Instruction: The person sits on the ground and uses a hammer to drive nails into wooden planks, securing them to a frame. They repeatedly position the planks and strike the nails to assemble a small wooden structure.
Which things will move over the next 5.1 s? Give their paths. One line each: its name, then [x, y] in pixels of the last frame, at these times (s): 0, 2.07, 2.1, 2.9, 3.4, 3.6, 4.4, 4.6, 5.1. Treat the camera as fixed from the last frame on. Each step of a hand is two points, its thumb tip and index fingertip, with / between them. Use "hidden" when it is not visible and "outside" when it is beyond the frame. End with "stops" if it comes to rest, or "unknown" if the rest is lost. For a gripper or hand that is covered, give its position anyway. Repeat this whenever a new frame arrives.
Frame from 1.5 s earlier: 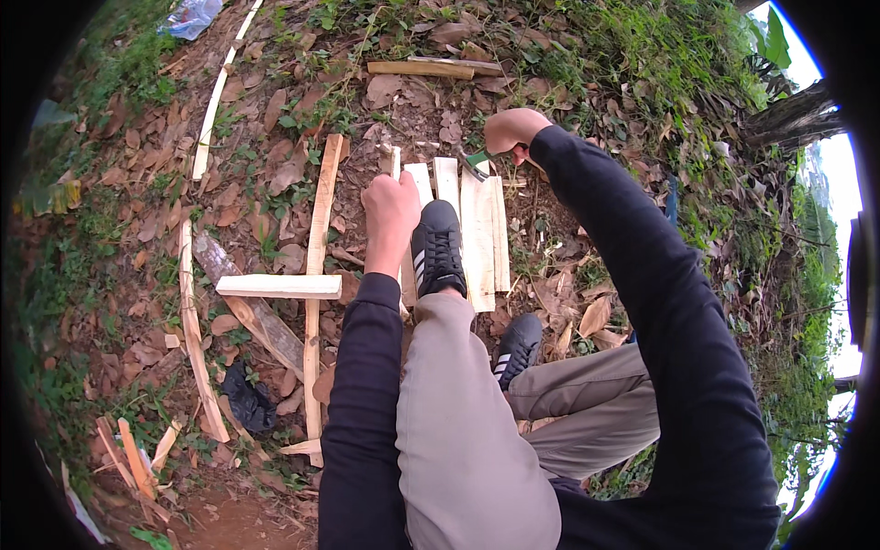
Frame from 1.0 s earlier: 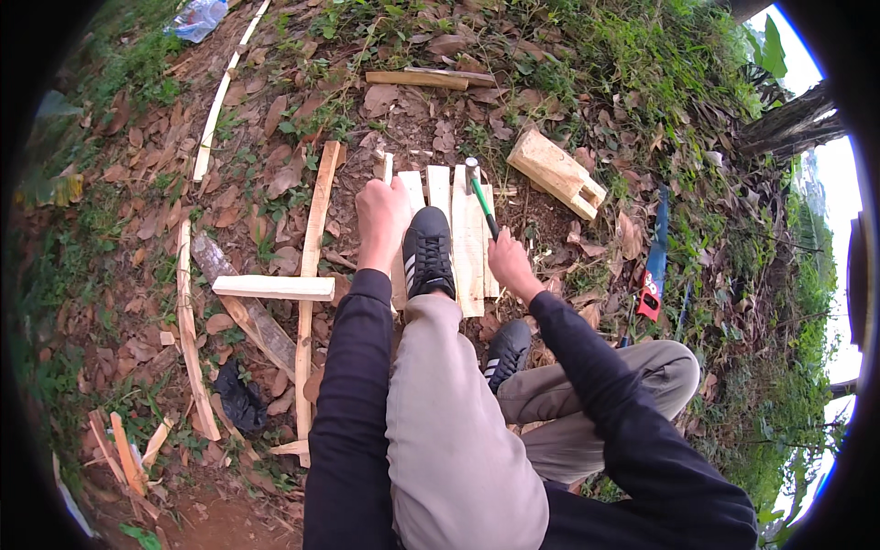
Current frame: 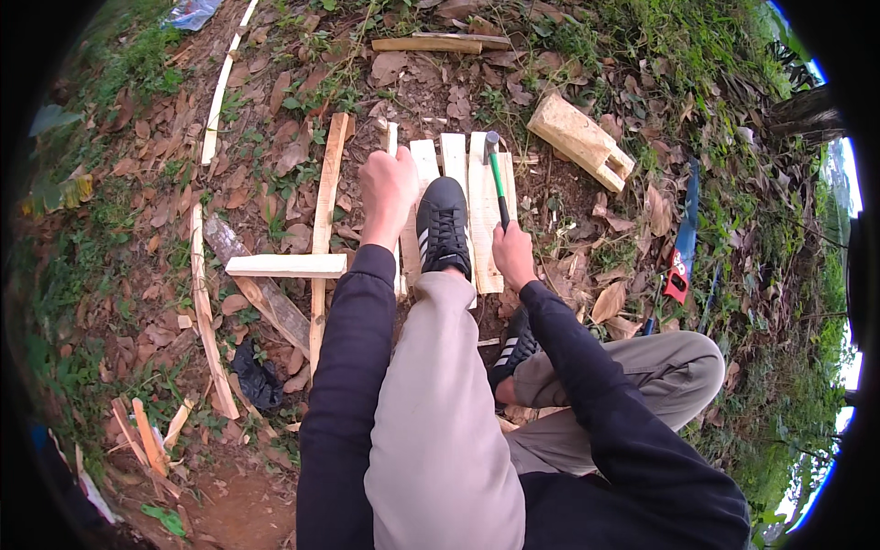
claw hammer with green and black handle: [499, 188] [532, 177] [530, 175] [498, 150] [498, 155] [501, 153] [499, 141] [485, 137] [649, 212]
wooden frame with slatted planks: [463, 206] [475, 198] [475, 198] [475, 201] [474, 199] [475, 200] [450, 194] [435, 190] [435, 190]
left hand: [401, 147]/[395, 169] [410, 143]/[407, 165] [410, 143]/[408, 165] [411, 146]/[408, 169] [409, 148]/[408, 169] [410, 147]/[408, 169] [399, 153]/[383, 163] [383, 145]/[340, 143] [460, 202]/[443, 202]
right hand: [497, 225]/[506, 233] [551, 174]/[565, 149] [551, 171]/[564, 147] [522, 144]/[532, 117] [518, 145]/[524, 116] [521, 142]/[524, 113] [506, 124]/[522, 85] [510, 129]/[548, 117] [664, 232]/[689, 230]

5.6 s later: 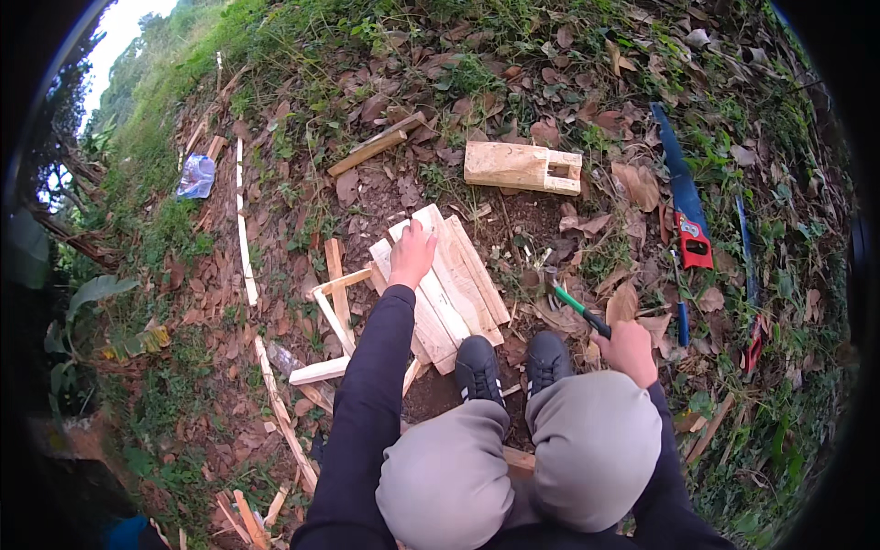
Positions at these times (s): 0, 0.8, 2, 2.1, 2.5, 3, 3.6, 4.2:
claw hammer with green and black handle: [580, 308] [553, 285] [585, 215] [589, 209] [540, 187] [579, 216] [559, 324] [473, 287]
wooden frame with slatted planks: [426, 286] [422, 290] [432, 253] [438, 249] [451, 251] [456, 255] [417, 220] [451, 220]
left hand: [434, 234]/[418, 229] [447, 249]/[415, 239] [501, 273]/[456, 209] [504, 290]/[470, 218] [508, 311]/[492, 246] [315, 224]/[349, 184] [416, 162]/[446, 165] [436, 248]/[407, 224]
right hand: [595, 339]/[617, 342] [564, 331]/[579, 346] [557, 254]/[563, 272] [558, 250]/[563, 267] [515, 249]/[529, 254] [537, 269]/[545, 270] [557, 354]/[573, 359] [501, 311]/[514, 306]

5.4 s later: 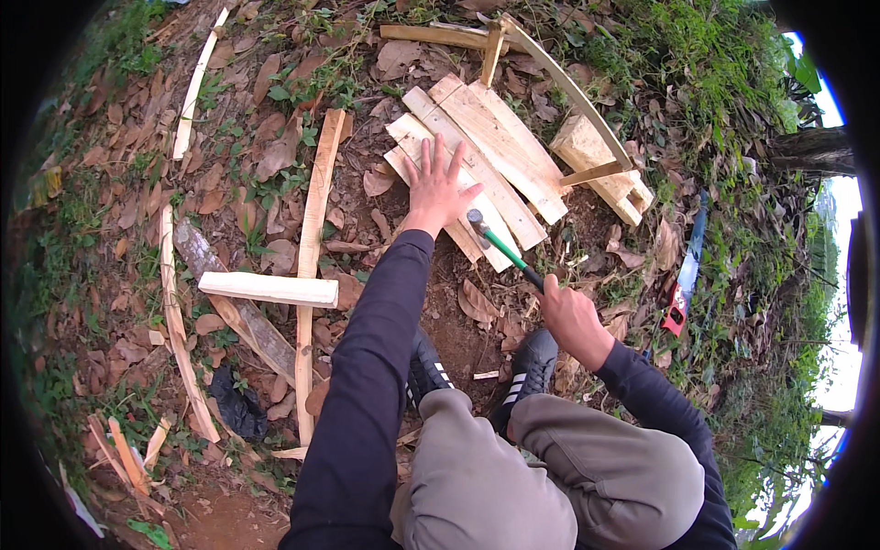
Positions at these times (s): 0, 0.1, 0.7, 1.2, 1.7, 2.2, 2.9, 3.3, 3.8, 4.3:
claw hammer with green and black handle: [509, 254] [511, 249] [510, 238] [492, 233] [524, 284] [526, 284] [518, 283] [515, 288] [518, 288] [525, 301]
right hand: [539, 298]/[555, 295] [539, 290]/[555, 288] [547, 256]/[558, 268] [529, 270]/[529, 272] [540, 326]/[552, 325] [548, 322]/[559, 320] [533, 322]/[545, 327] [535, 319]/[552, 328] [538, 324]/[552, 338] [528, 318]/[540, 325]

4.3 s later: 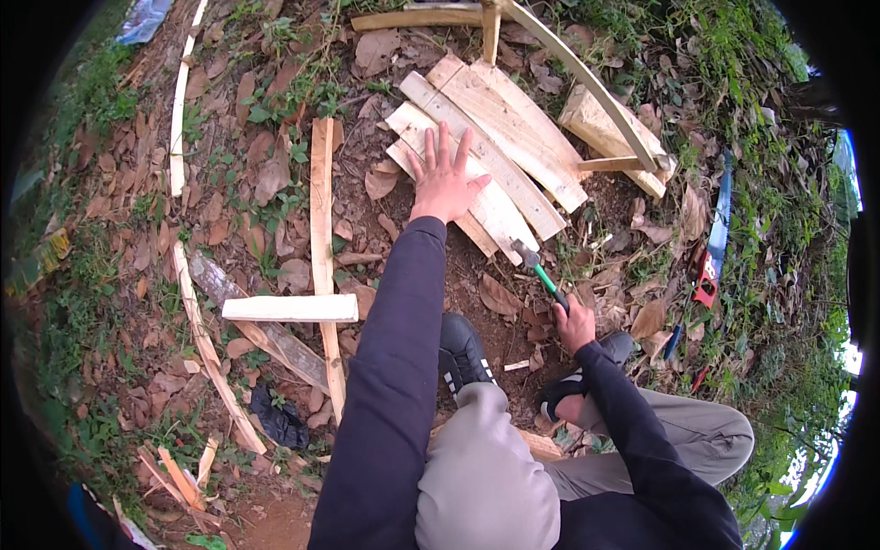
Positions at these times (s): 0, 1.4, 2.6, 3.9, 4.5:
claw hammer with green and black handle: [549, 285] [517, 226] [562, 253] [578, 249] [556, 257]
right hand: [553, 303]/[566, 308] [540, 250]/[560, 240] [591, 318]/[594, 316] [602, 300]/[607, 299] [600, 303]/[616, 303]

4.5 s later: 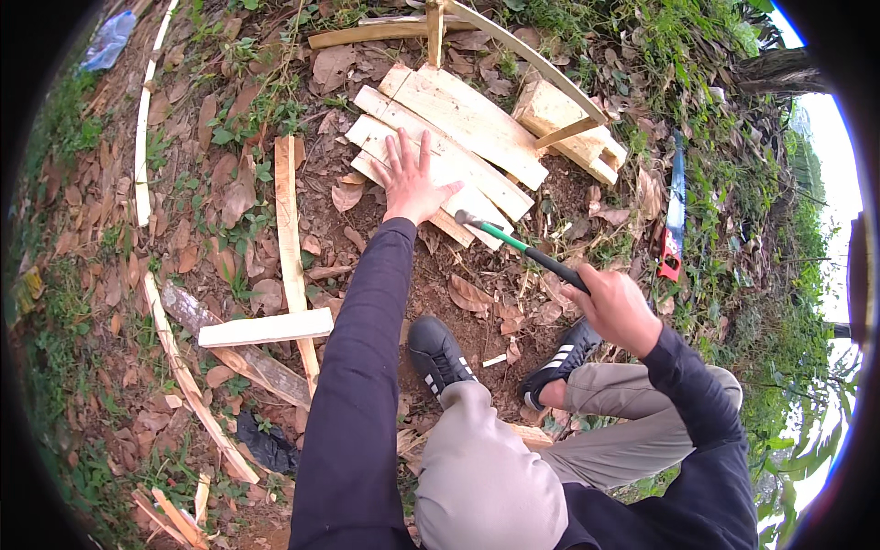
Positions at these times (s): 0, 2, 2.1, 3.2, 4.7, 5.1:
claw hammer with green and black handle: [524, 249] [511, 258] [512, 259] [514, 263] [508, 266] [507, 268]
left hand: [460, 184]/[424, 130] [440, 151]/[415, 128] [440, 151]/[415, 128] [438, 154]/[415, 130] stops
right hand: [571, 288]/[586, 286] [527, 297]/[537, 302] [526, 294]/[536, 300] [520, 299]/[523, 312] [515, 295]/[519, 309] [509, 307]/[515, 316]

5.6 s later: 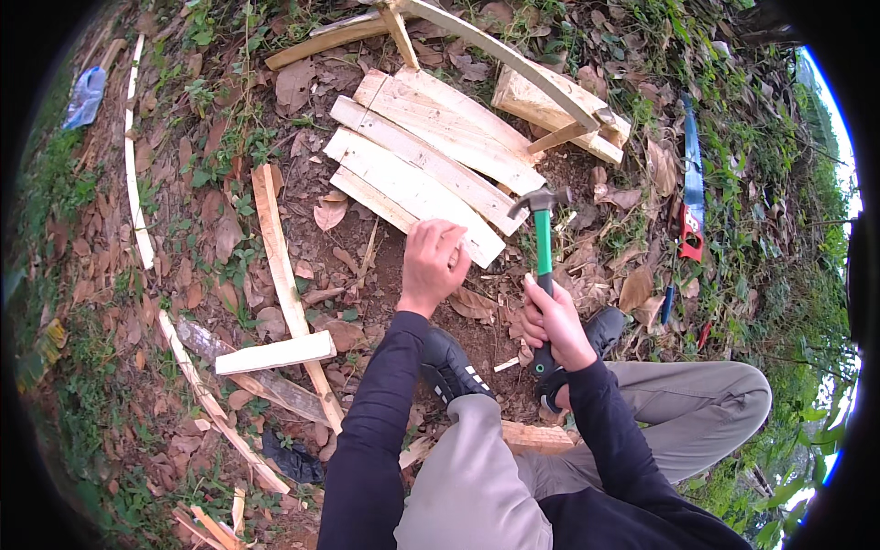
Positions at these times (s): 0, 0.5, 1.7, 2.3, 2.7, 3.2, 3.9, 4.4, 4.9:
claw hammer with green and black handle: [545, 268] [563, 276] [551, 281] [549, 280] [531, 283] [512, 291] [484, 297] [463, 278] [420, 206]
left hand: [462, 240]/[459, 230] [477, 249]/[467, 235] [471, 239]/[451, 208] [469, 237]/[450, 206] [461, 232]/[446, 195] unknown
right hand: [529, 281]/[533, 300] [564, 304]/[573, 304] [545, 310]/[558, 314] [545, 311]/[557, 310] [533, 314]/[545, 318] [511, 304]/[507, 328] [490, 285]/[471, 298] [457, 262]/[436, 276] [411, 225]/[429, 202]

